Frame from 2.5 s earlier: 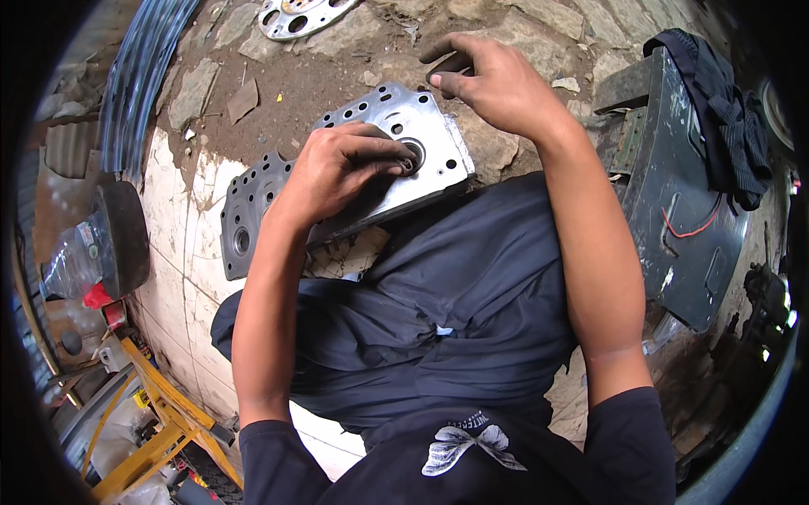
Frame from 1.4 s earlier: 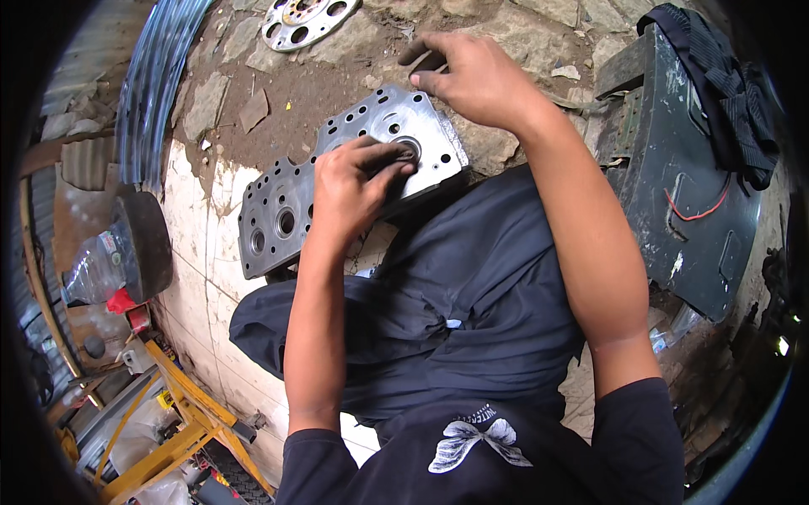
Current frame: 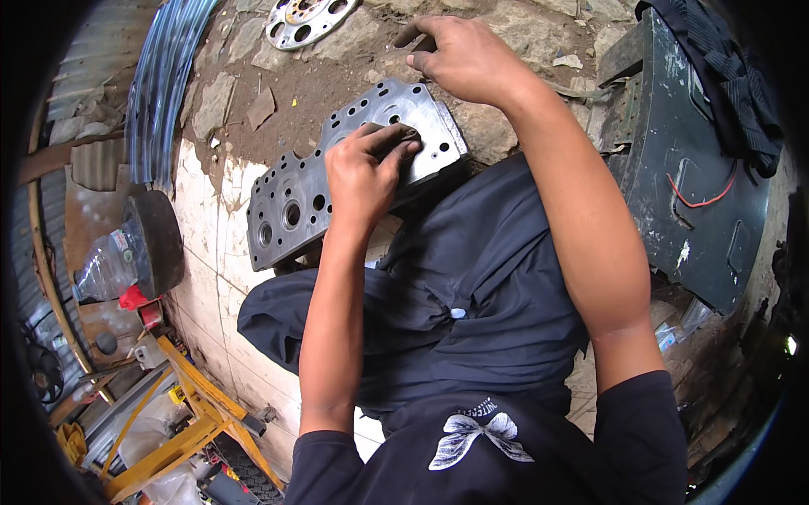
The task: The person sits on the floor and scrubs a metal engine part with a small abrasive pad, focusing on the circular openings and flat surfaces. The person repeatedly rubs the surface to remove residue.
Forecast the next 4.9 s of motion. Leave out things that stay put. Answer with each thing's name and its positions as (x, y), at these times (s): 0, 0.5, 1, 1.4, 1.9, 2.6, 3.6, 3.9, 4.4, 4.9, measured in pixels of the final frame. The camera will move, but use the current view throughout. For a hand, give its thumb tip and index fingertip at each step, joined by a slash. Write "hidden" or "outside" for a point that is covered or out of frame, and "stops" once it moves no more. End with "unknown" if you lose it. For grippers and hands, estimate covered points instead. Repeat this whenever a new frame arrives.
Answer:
right hand: (412, 57)/(405, 40) (416, 62)/(406, 44) (420, 59)/(408, 43) (421, 59)/(407, 46) (427, 61)/(409, 49) (425, 65)/(410, 52) (428, 63)/(416, 53) (429, 67)/(417, 56) (426, 72)/(422, 59) (417, 72)/(414, 58)

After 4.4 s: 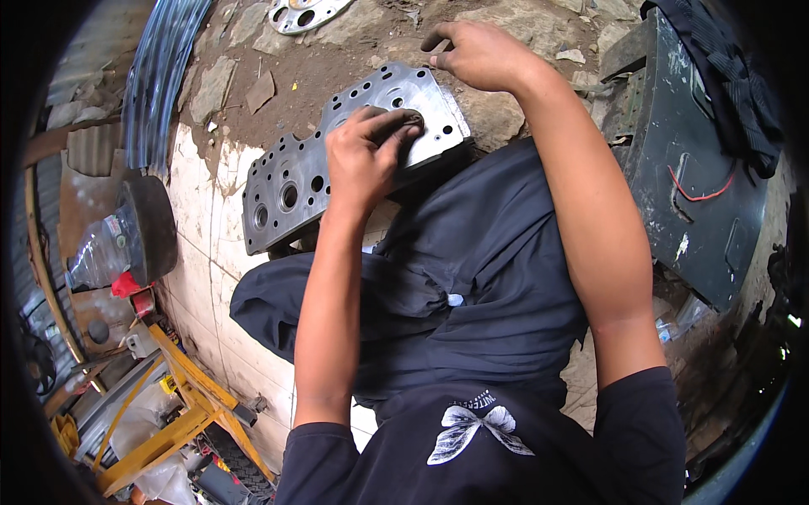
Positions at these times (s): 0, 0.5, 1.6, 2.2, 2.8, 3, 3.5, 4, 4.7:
small brown abrasive pad: (412, 120) (414, 116) (416, 116) (407, 111) (392, 111) (409, 112) (403, 105) (405, 104) (396, 102)
left hand: (412, 128)/(409, 112) (414, 127)/(411, 109) (416, 127)/(412, 109) (417, 112)/(405, 102) (401, 111)/(395, 102) (414, 114)/(409, 104) (409, 108)/(400, 101) (414, 111)/(408, 104) (397, 111)/(392, 104)
right hand: (433, 57)/(429, 45) (424, 57)/(421, 43) (417, 54)/(415, 38) (441, 12)/outside (447, 14)/outside (431, 9)/outside (439, 14)/outside (441, 9)/outside (444, 16)/outside

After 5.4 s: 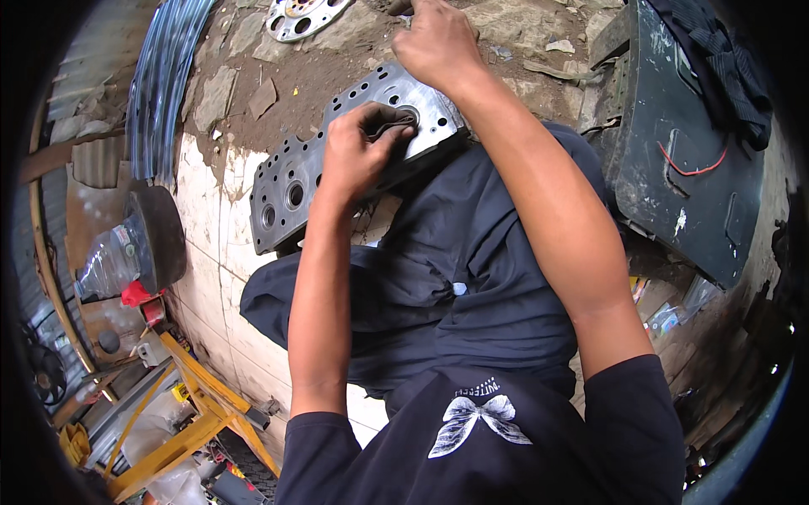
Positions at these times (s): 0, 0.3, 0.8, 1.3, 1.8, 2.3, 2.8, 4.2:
small brown abrasive pad: (394, 122) (396, 101) (378, 123) (398, 104) (348, 113) (354, 142) (352, 135) (390, 115)
left hand: (403, 128)/(401, 118) (400, 104)/(394, 97) (382, 122)/(374, 118) (406, 106)/(400, 98) (351, 108)/(351, 105) (360, 143)/(351, 130) (350, 135)/(344, 122) (392, 122)/(379, 108)
right hand: (405, 26)/(404, 7) (403, 23)/(404, 4) (412, 13)/outside (410, 16)/outside (413, 3)/outside (442, 47)/(448, 32) (420, 55)/(422, 42) (362, 81)/(361, 71)

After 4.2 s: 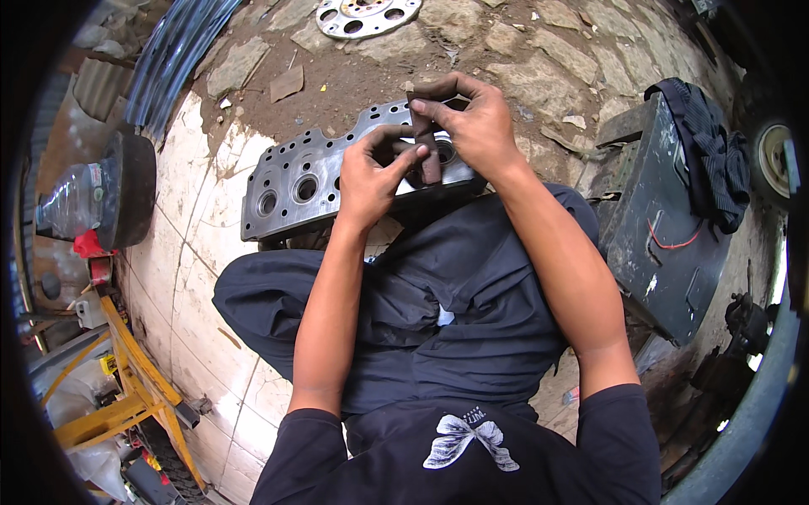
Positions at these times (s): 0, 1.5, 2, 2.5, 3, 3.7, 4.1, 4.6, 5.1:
small brown abrasive pad: (426, 145) (420, 126) (416, 122) (418, 144) (440, 112) (479, 97) (475, 100) (455, 116) (462, 112)
left hand: (427, 152)/(414, 135) (408, 136)/(408, 131) (411, 137)/(409, 134) (401, 138)/(402, 134) (406, 137)/(412, 126) (393, 120)/(402, 125) (397, 122)/(406, 128) (391, 118)/(404, 124) (387, 115)/(402, 121)
right hand: (414, 105)/(415, 96) (413, 144)/(414, 115) (415, 149)/(412, 111) (418, 145)/(407, 127) (417, 136)/(421, 118) (445, 107)/(444, 106) (448, 117)/(462, 106) (433, 136)/(441, 121) (429, 135)/(445, 120)

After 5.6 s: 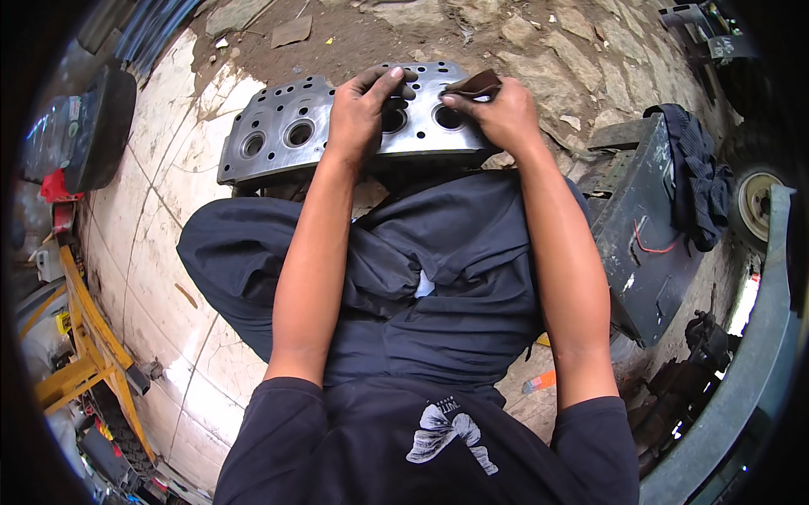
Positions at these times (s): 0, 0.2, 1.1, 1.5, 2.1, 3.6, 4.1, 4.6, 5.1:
small brown abrasive pad: (475, 86) (468, 87) (465, 87) (467, 86) (457, 92) (467, 78) (476, 83) (472, 85) (484, 82)
left hand: (400, 70)/(410, 79) (399, 69)/(409, 78) (397, 75)/(407, 79) (394, 71)/(407, 76) (392, 70)/(405, 75) (430, 94)/(426, 83) (437, 107)/(437, 88) (426, 90)/(422, 84) (424, 84)/(426, 83)
right hand: (441, 103)/(460, 94) (436, 103)/(456, 95) (432, 99)/(459, 94) (433, 98)/(450, 90) (431, 101)/(450, 90) (437, 98)/(447, 82) (447, 84)/(443, 85) (442, 101)/(442, 91) (446, 100)/(454, 88)

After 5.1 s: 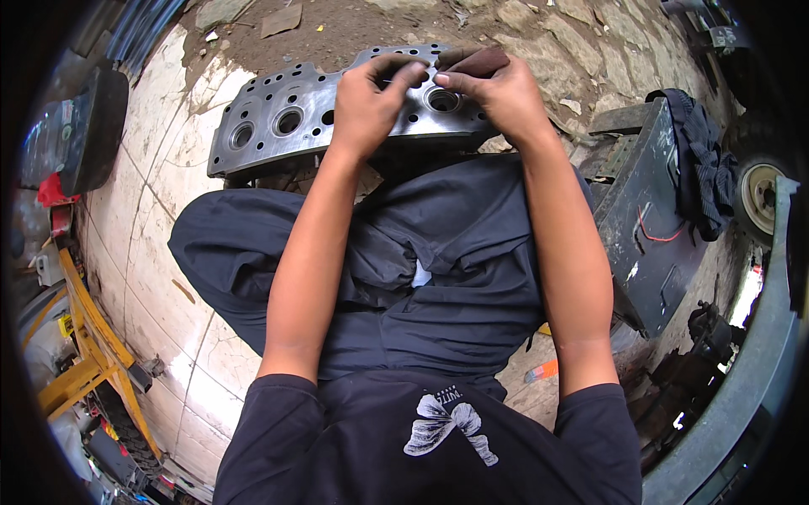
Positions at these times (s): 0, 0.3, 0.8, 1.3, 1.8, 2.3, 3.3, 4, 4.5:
small brown abrasive pad: (478, 63) (454, 73) (453, 68) (454, 69) (449, 68) (447, 68) (441, 70) (461, 64) (459, 59)
left hand: (415, 67)/(418, 66) (378, 50)/(389, 50) stops
right hand: (438, 82)/(447, 70) (429, 89)/(436, 68) (429, 87)/(440, 71) (428, 88)/(437, 70) (424, 86)/(437, 69) (420, 84)/(433, 68) (416, 85)/(433, 69) (433, 83)/(457, 70) (429, 78)/(453, 65)

